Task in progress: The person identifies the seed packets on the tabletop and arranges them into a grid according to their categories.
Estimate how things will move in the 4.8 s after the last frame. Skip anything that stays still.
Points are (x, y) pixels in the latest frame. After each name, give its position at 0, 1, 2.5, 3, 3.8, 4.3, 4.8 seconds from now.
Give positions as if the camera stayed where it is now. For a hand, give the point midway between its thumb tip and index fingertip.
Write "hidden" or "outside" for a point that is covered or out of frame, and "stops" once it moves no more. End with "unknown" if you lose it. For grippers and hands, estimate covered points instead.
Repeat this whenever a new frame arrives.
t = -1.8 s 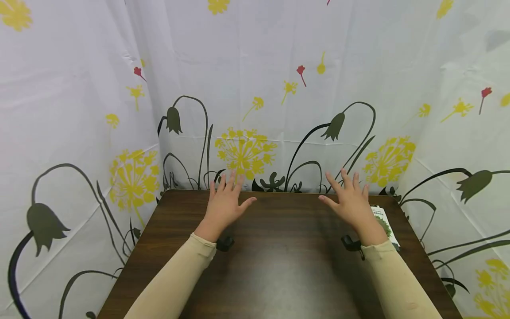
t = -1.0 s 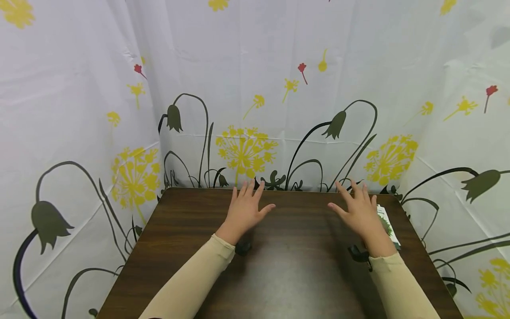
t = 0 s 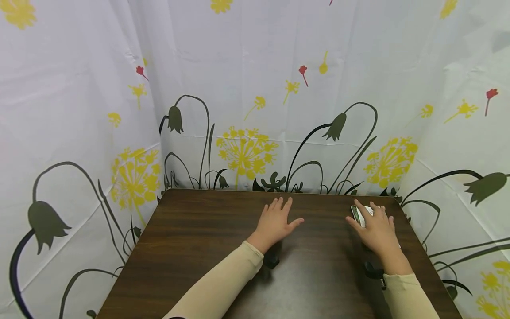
white seed packet with green flower: (374, 226) (374, 226) (372, 224) (373, 225) (374, 225) (375, 225) (363, 225)
left hand: (287, 207) (320, 216) unknown
right hand: (339, 207) (359, 215) (368, 229) (368, 234) (370, 238) (375, 234) (363, 227)

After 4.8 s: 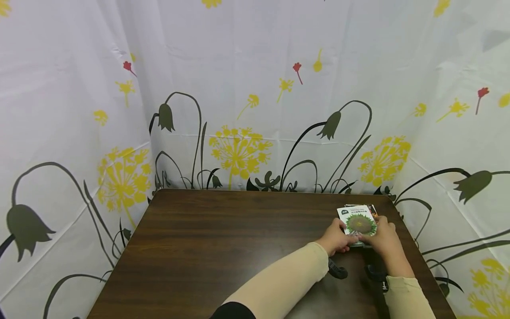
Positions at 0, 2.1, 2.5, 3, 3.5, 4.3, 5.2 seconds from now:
white seed packet with green flower: (359, 225) (331, 226) (329, 226) (328, 226) (325, 226) (318, 225) (309, 224)
left hand: (341, 233) (321, 236) (320, 236) (322, 234) (317, 229) (310, 228) (302, 226)
right hand: (357, 226) (325, 234) (323, 233) (321, 235) (317, 234) (310, 233) (300, 227)

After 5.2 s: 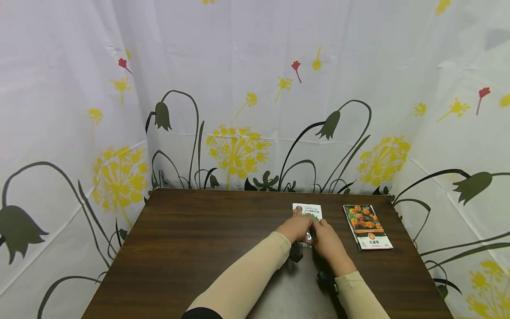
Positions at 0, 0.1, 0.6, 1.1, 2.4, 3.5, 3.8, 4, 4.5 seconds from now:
white seed packet with green flower: (308, 224) (306, 224) (302, 224) (296, 223) (279, 219) (263, 215) (259, 215) (258, 215) (255, 214)
left hand: (300, 227) (299, 226) (294, 224) (290, 224) (271, 219) (254, 216) (250, 217) (248, 216) (245, 215)
right hand: (298, 227) (297, 226) (293, 224) (289, 224) (271, 220) (254, 219) stops

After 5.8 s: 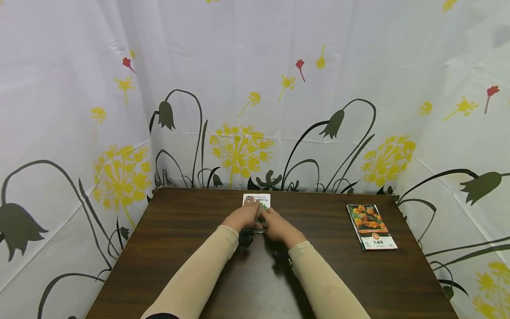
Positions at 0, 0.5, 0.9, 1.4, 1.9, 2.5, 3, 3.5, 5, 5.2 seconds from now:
right hand: (251, 221) (253, 227) (265, 220) (293, 208) (316, 207) (344, 214) (365, 223) (367, 229) stops

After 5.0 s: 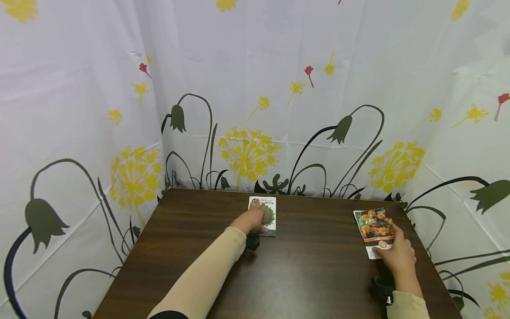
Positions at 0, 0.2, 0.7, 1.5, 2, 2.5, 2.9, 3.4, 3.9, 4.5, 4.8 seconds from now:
orange marigold seed packet: (378, 230) (377, 231) (367, 228) (356, 230) (349, 229) (344, 228) (341, 228) (332, 226) (319, 224) (313, 222) (309, 220)
right hand: (373, 235) (370, 234) (359, 230) (346, 235) (336, 234) (331, 234) (326, 230) (317, 230) (305, 227) (298, 224) (294, 223)

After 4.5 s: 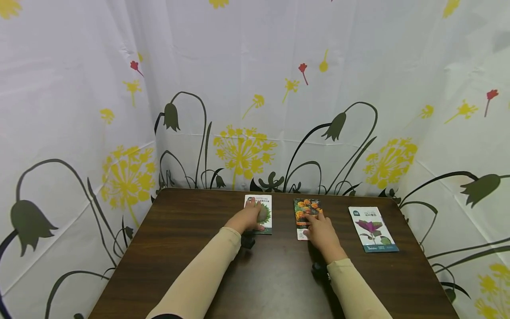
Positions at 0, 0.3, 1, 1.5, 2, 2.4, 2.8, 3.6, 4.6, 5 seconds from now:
orange marigold seed packet: (308, 219) (305, 217) (298, 214) stops
right hand: (294, 222) (290, 220) (283, 218) (283, 217) (281, 218) (281, 219) (297, 216) (340, 218) (364, 230) (364, 232)

